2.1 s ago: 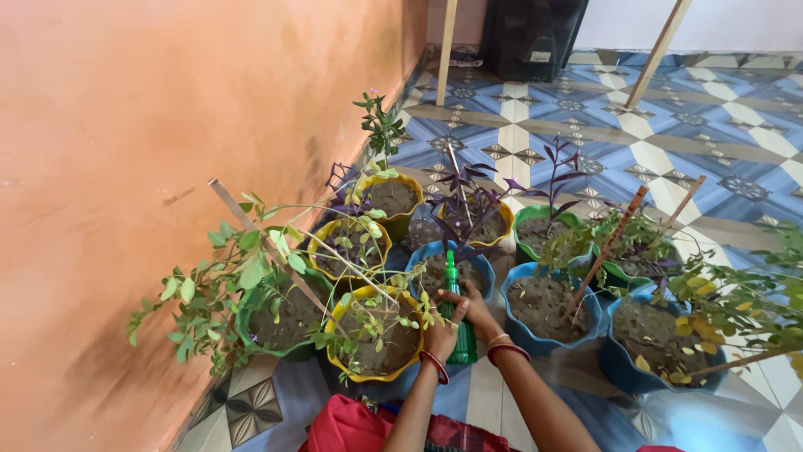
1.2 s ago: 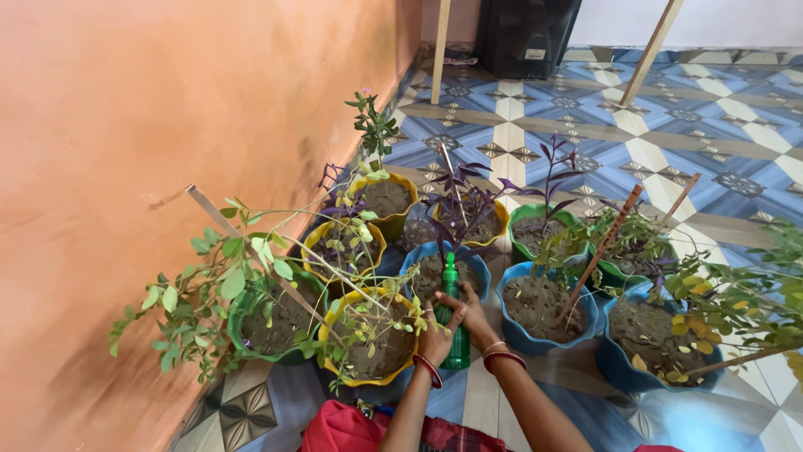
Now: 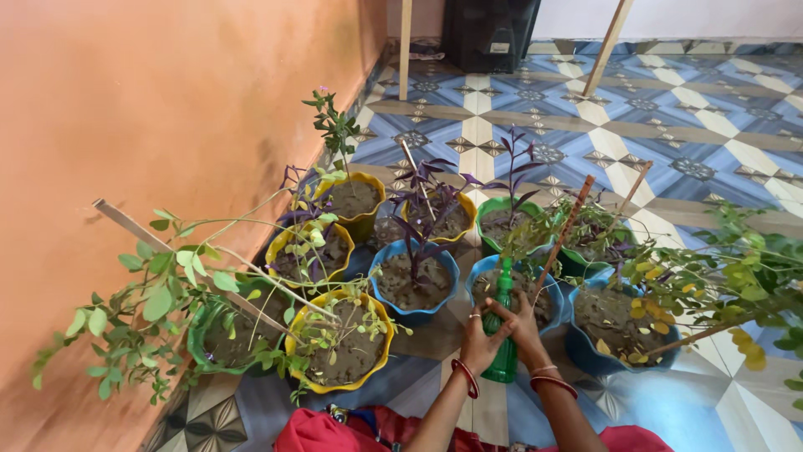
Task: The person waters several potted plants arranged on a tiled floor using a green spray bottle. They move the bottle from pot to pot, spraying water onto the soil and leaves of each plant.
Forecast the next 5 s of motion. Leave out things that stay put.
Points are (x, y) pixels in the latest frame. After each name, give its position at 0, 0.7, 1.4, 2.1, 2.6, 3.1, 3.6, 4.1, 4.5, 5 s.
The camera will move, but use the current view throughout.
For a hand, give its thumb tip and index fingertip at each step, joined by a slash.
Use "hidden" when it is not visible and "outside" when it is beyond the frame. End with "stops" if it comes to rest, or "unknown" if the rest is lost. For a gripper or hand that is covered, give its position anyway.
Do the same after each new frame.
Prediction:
green spray bottle: (501, 329) (501, 328) (500, 327) (502, 329) (503, 329) (503, 329) (552, 365) (601, 368) stops
left hand: (515, 323)/(489, 301) (518, 327)/(493, 300) (517, 327)/(492, 299) (518, 329)/(492, 300) (518, 330)/(493, 301) (517, 330)/(491, 302) (572, 369)/(540, 333) (620, 369)/(593, 336) stops
right hand: (489, 304)/(502, 291) (494, 303)/(511, 288) (493, 302)/(511, 289) (495, 302)/(507, 291) (494, 302)/(508, 293) (493, 305)/(509, 289) (543, 336)/(556, 323) (597, 337)/(614, 331) stops

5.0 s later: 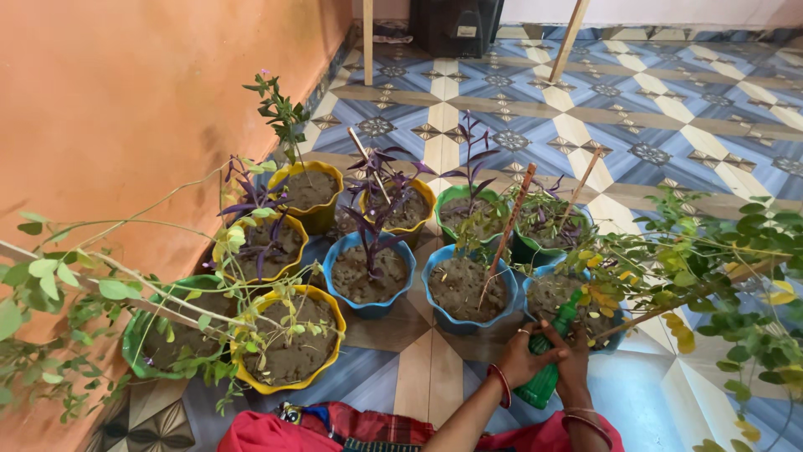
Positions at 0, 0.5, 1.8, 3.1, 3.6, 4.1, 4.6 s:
green spray bottle: (550, 354) (548, 354) (514, 357) (474, 325) (494, 345) (516, 352) (528, 300)
left hand: (564, 356)/(542, 328) (560, 356)/(539, 329) (537, 361)/(502, 329) (488, 313)/(464, 305) (511, 331)/(476, 324) (533, 344)/(501, 330) (550, 293)/(514, 280)
right hand: (547, 325)/(561, 319) (546, 326)/(563, 321) (502, 331)/(511, 314) (461, 301)/(471, 288) (482, 319)/(491, 306) (504, 325)/(509, 310) (527, 278)/(516, 275)

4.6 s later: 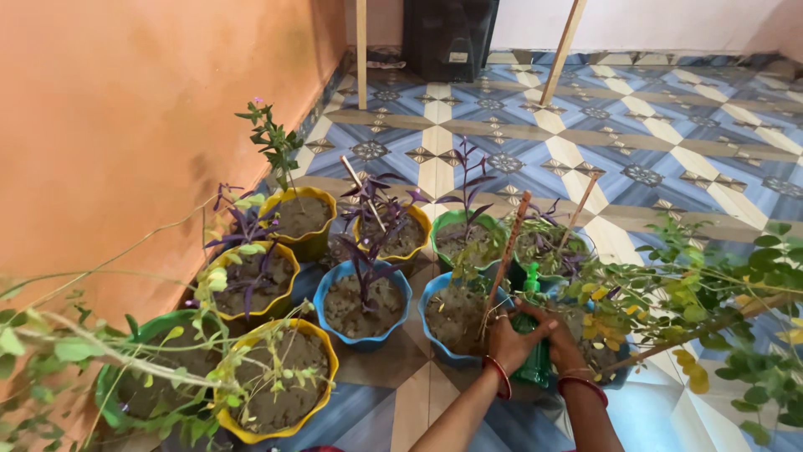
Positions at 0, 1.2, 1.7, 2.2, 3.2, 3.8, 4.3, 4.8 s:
green spray bottle: (531, 331) (553, 279) (553, 278) (553, 277) (501, 277) (498, 278) (506, 279) (526, 305)
left hand: (553, 326)/(515, 311) (563, 274)/(518, 265) (565, 276)/(518, 267) (563, 272)/(519, 265) (511, 261)/(479, 249) (511, 262)/(479, 254) (517, 264)/(480, 260) (541, 291)/(509, 293)
right hand: (528, 308)/(517, 304) (560, 257)/(545, 247) (558, 259)/(547, 247) (554, 267)/(551, 252) (493, 262)/(484, 252) (491, 260)/(478, 254) (500, 261)/(492, 257) (524, 282)/(512, 273)

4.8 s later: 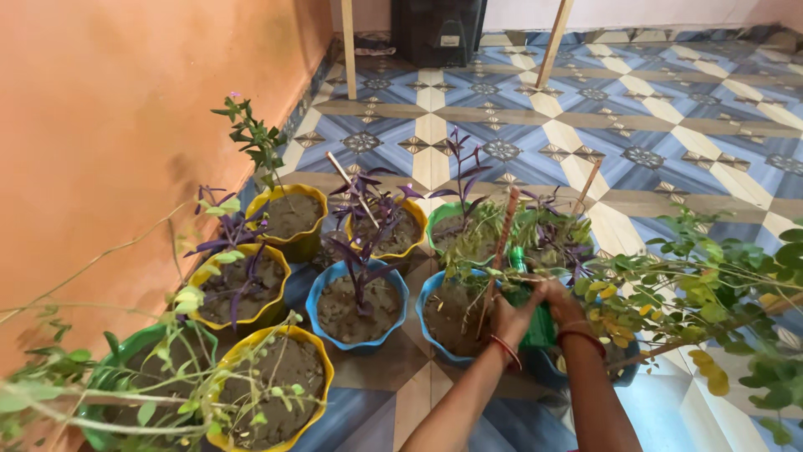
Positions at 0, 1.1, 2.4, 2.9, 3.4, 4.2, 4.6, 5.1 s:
green spray bottle: (528, 304) (520, 403) (391, 344) (391, 341) (392, 339) (392, 340) (391, 339) (416, 289)
left hand: (544, 290)/(511, 291) (546, 403)/(503, 383) (412, 345)/(373, 327) (411, 345)/(372, 327) (412, 343)/(372, 326) (412, 343)/(375, 321) (410, 340)/(373, 322) (432, 290)/(402, 275)
right hand: (526, 279)/(513, 269) (502, 373)/(498, 365) (371, 327)/(378, 302) (373, 326)/(377, 300) (378, 323)/(392, 295) (378, 323)/(386, 298) (382, 325)/(376, 316) (412, 276)/(403, 267)

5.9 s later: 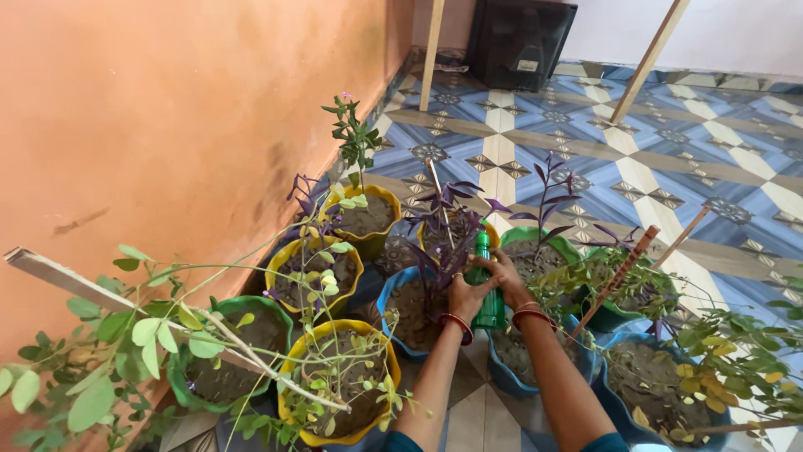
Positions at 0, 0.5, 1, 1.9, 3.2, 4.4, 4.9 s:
green spray bottle: (486, 282) (483, 282) (483, 273) (470, 264) (478, 290) (445, 366) (428, 368)
left hand: (501, 280)/(476, 268) (500, 278)/(472, 267) (500, 267)/(471, 259) (486, 256)/(455, 244) (497, 285)/(473, 286) (464, 364)/(442, 352) (446, 364)/(421, 341)
right hand: (479, 260)/(479, 253) (498, 271)/(467, 256) (481, 261)/(469, 252) (464, 252)/(454, 249) (473, 271)/(462, 266) (438, 346)/(426, 338) (414, 347)/(408, 343)

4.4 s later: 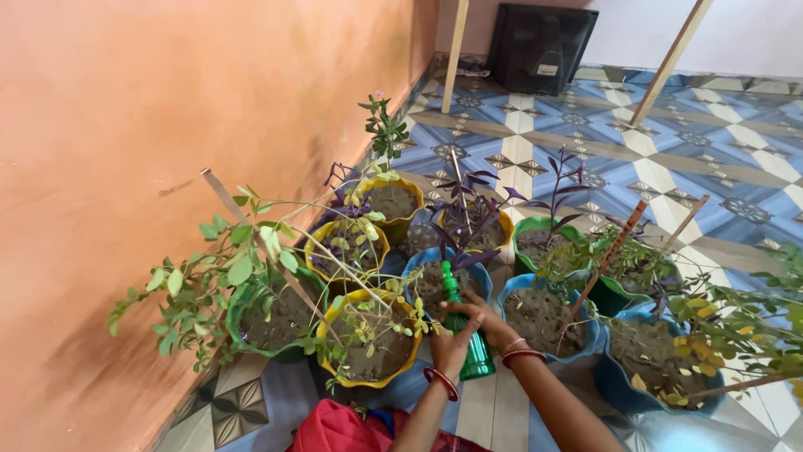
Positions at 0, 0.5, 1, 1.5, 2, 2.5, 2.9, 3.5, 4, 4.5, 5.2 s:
green spray bottle: (463, 326) (448, 325) (443, 323) (440, 315) (410, 288) (390, 271) (386, 271) (386, 273) (387, 274) (392, 274) (410, 235)
left hand: (480, 319)/(460, 314) (464, 318)/(442, 304) (456, 318)/(436, 301) (459, 316)/(426, 300) (431, 286)/(410, 274) (405, 271)/(372, 268) (399, 271)/(367, 271) (397, 278)/(368, 276) (399, 278)/(371, 276) (402, 278)/(375, 273) (421, 226)/(396, 224)
right hand: (457, 311)/(445, 305) (435, 307)/(430, 306) (435, 302)/(437, 293) (436, 293)/(431, 285) (405, 271)/(403, 267) (392, 268)/(381, 264) (378, 273)/(363, 265) (376, 280)/(361, 266) (384, 276)/(362, 264) (377, 261)/(374, 249) (398, 223)/(405, 212)

